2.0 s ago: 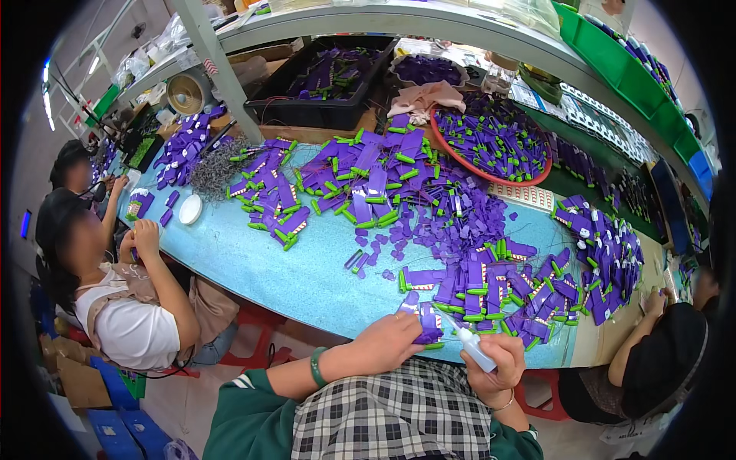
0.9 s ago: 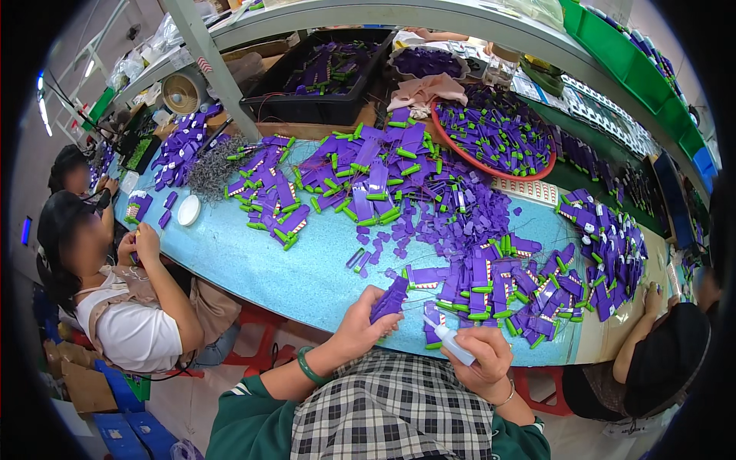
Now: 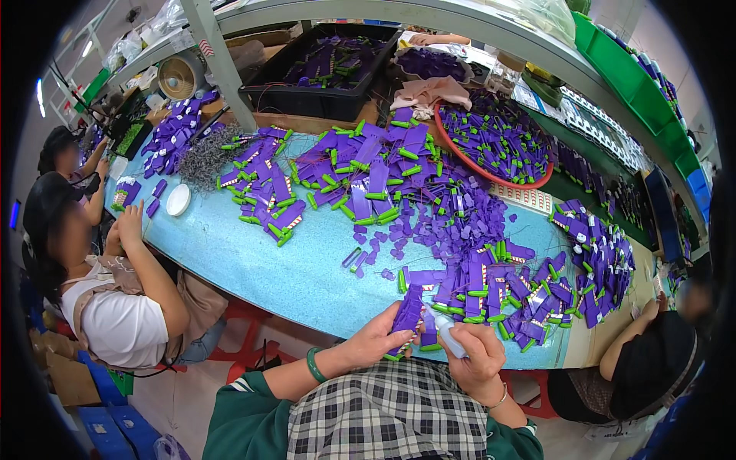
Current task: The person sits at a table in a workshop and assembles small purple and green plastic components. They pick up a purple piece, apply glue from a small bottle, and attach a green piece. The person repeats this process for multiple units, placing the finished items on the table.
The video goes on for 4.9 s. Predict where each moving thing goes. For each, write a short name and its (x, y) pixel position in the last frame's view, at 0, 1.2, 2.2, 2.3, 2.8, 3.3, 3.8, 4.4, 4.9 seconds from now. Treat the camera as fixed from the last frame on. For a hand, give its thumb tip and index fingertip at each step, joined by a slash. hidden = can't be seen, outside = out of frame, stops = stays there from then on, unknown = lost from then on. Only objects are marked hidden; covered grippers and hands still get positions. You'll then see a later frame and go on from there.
small white glue bottle: (450, 337) (450, 344) (446, 345) (446, 346) (443, 348) (444, 352) (440, 348) (452, 344) (464, 347)
stack of purple and green toy pieces: (406, 319) (403, 311) (408, 309) (408, 310) (401, 303) (401, 297) (400, 296) (251, 147) hidden
left hand: (414, 331)/(422, 309) (411, 319)/(419, 296) (415, 321)/(413, 293) (415, 321)/(414, 294) (409, 316)/(416, 294) (412, 311)/(410, 289) (407, 308)/(404, 283) (253, 151)/(239, 135) (332, 160)/(319, 148)
right hand: (440, 340)/(453, 329) (440, 348)/(454, 340) (435, 352)/(448, 342) (435, 352)/(448, 342) (434, 353)/(445, 342) (435, 354)/(445, 347) (431, 353)/(442, 345) (442, 349)/(458, 340) (452, 351)/(468, 342)

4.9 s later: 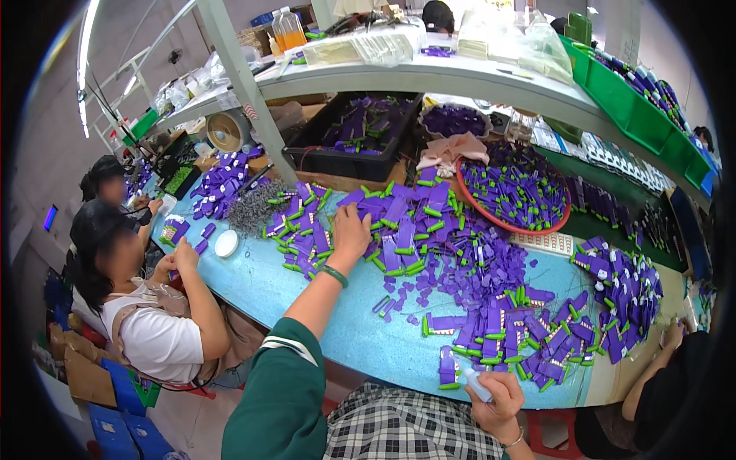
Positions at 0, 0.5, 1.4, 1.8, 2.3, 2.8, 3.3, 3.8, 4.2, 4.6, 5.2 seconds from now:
small white glue bottle: (477, 384) (481, 381) (469, 379) (476, 384) (494, 391) (572, 383) (514, 385) (466, 387) (470, 385) (466, 384) (463, 387)
purple toy piece with green base: (449, 368) (449, 368) (449, 368) (449, 368) (449, 368) (442, 361) (401, 345) (425, 356) (430, 360) (430, 360) (437, 357)
purple toy piece with green base: (444, 324) (444, 324) (444, 324) (444, 324) (456, 320) (457, 392) (406, 334) (425, 349) (428, 353) (427, 355) (433, 353)
left hand: (366, 217)/(354, 205) (367, 200)/(357, 197) (352, 270)/(355, 246) (326, 228)/(324, 211) (445, 327)/(455, 312) (454, 401)/(457, 391) (404, 357)/(401, 341) (434, 358)/(441, 350) (438, 361)/(448, 359) (436, 365)/(447, 360) (441, 363)/(444, 346)
right hand: (466, 388)/(480, 379) (469, 386)/(484, 376) (459, 385)/(472, 374) (464, 387)/(478, 378) (481, 394)/(499, 386) (560, 382)/(579, 380) (497, 385)/(522, 377) (455, 388)/(467, 382) (460, 387)/(472, 380) (457, 387)/(467, 379) (455, 389)/(464, 381)

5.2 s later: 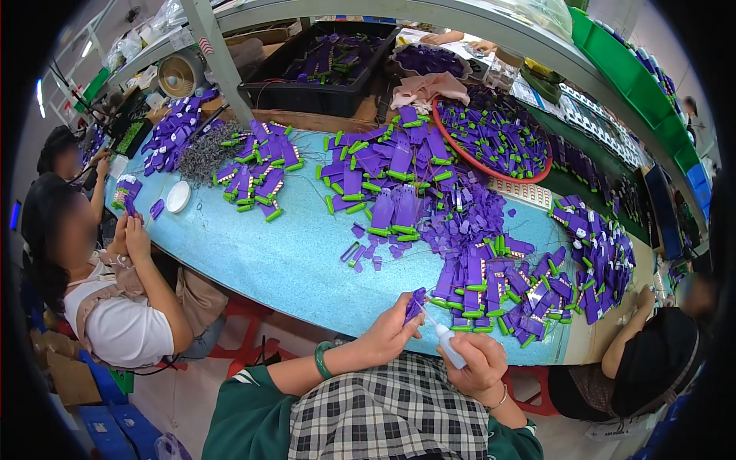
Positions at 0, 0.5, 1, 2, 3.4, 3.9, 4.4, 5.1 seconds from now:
small white glue bottle: (450, 345) (449, 347) (448, 350) (459, 349) (471, 353) stops
purple toy piece with green base: (414, 310) (405, 308) (408, 303) (270, 184) hidden hidden hidden hidden
purple toy piece with green base: (412, 307) (402, 303) (405, 298) (273, 180) hidden hidden hidden hidden
stack of purple and green toy pieces: hidden hidden hidden (479, 285) (403, 263) (415, 308) (415, 300) (388, 269)
stack of purple and green toy pieces: hidden hidden hidden (501, 283) (426, 272) (420, 270) stops
left hand: (421, 318)/(421, 298) (416, 310)/(427, 297) (419, 310)/(423, 290) (284, 190)/(269, 170) (397, 273)/(389, 245) (409, 324)/(410, 308) (402, 311)/(399, 301) (382, 286)/(374, 263)
right hand: (440, 348)/(452, 339) (438, 350)/(449, 340) (439, 352)/(450, 343) (449, 348)/(464, 340) (456, 354)/(477, 348) (455, 353)/(475, 346) stops

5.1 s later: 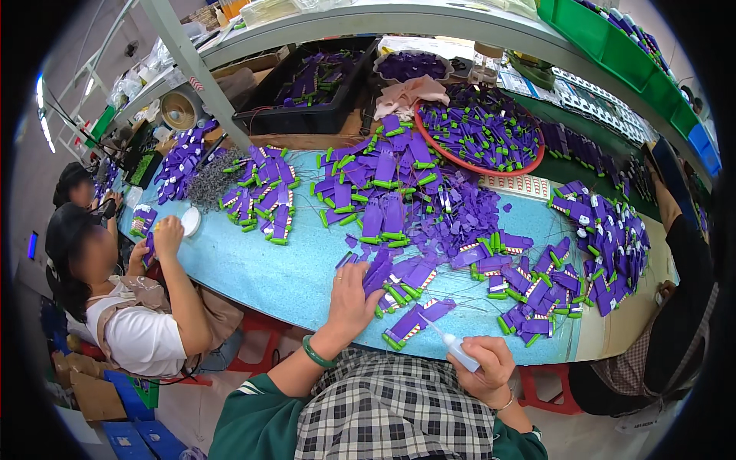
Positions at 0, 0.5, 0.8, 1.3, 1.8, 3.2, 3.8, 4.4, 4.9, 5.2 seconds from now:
small white glue bottle: (460, 352) (451, 350) (445, 341) (439, 340) (438, 344) (449, 341) (442, 341) (435, 345) stops
stack of purple and green toy pieces: (377, 275) (378, 290) (400, 314) (399, 316) (404, 315) (395, 310) (399, 310) (390, 308) (392, 306) (394, 304)
left hand: (380, 292)/(370, 270) (392, 302)/(392, 287) (414, 323)/(421, 314) (412, 327)/(420, 317) (420, 323)/(425, 303) (409, 318)/(414, 300) (409, 317)/(407, 297) (409, 314)/(416, 298) (412, 312)/(413, 291) (414, 311)/(412, 292)
right hand: (446, 356)/(463, 346) (439, 353)/(453, 343) (435, 345)/(445, 336) (432, 343)/(439, 333) (430, 347)/(438, 339) (437, 344)/(448, 334) (434, 343)/(441, 333) (428, 350)/(434, 340) stops

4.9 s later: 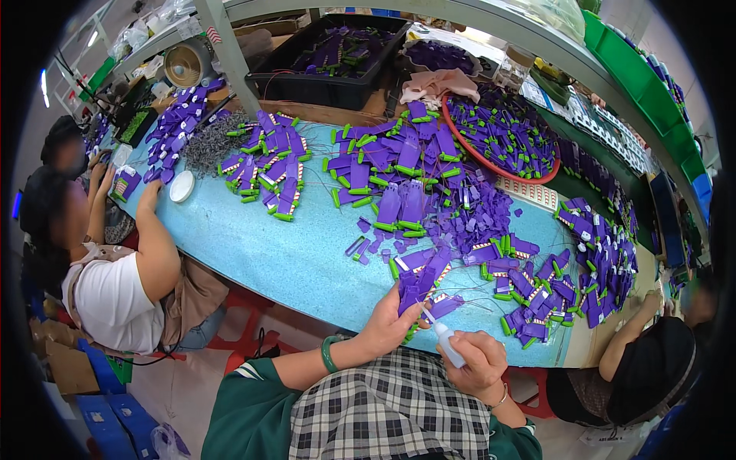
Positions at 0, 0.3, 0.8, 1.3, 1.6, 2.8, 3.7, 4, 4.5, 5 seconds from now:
small white glue bottle: (449, 345) (444, 345) (442, 346) (454, 345) (461, 346) (473, 348) (466, 347) (470, 346) (471, 331) (468, 328)
stack of purple and green toy pieces: (409, 299) (412, 297) (412, 296) (279, 161) (257, 144) hidden hidden hidden hidden hidden
stack of purple and green toy pieces: (424, 263) (424, 263) (424, 263) (424, 263) (424, 263) (420, 267) (404, 269) (399, 273) (426, 302) (425, 304)
left hand: (423, 305)/(424, 284) (424, 304)/(423, 285) (419, 306)/(414, 283) (291, 166)/(281, 156) (279, 152)/(260, 132) (412, 298)/(411, 283) (400, 288)/(401, 257) (405, 288)/(403, 265) (433, 323)/(441, 301) (429, 322)/(440, 299)
right hand: (439, 348)/(450, 339) (436, 347)/(446, 339) (443, 348)/(442, 338) (445, 345)/(457, 338) (450, 345)/(465, 340) (458, 349)/(477, 343) (452, 349)/(470, 343) (457, 346)/(476, 338) (459, 333)/(476, 324) (457, 331)/(471, 322)

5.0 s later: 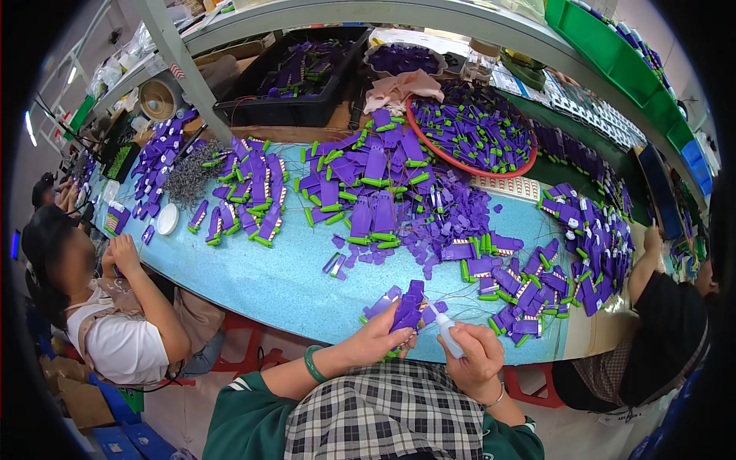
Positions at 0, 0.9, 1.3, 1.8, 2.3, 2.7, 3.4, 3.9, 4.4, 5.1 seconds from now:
small white glue bottle: (450, 335) (449, 342) (443, 341) (440, 347) (442, 349) (439, 347) (436, 349) (438, 347) (454, 347) (491, 350)
stack of purple and green toy pieces: (407, 313) (405, 306) (406, 308) (410, 304) (400, 302) (393, 299) (394, 297) (368, 267) (240, 163) (243, 167)
purple toy piece with green base: (381, 304) (381, 304) (381, 304) (381, 304) (381, 304) (381, 304) (381, 304) (381, 304) (381, 304) (377, 329)
left hand: (413, 331)/(422, 307) (415, 320)/(420, 294) (412, 326)/(420, 299) (414, 322)/(410, 288) (411, 318)/(414, 288) (404, 315)/(411, 290) (405, 313)/(401, 284) (386, 280)/(379, 257) (244, 171)/(225, 154) (390, 355)/(388, 339)
right hand: (440, 338)/(451, 329) (439, 345)/(450, 338) (433, 345)/(444, 335) (433, 350)/(442, 342) (435, 353)/(444, 343) (430, 349)/(441, 341) (429, 351)/(438, 343) (432, 348)/(439, 340) (441, 349)/(457, 342) (473, 349)/(495, 345)

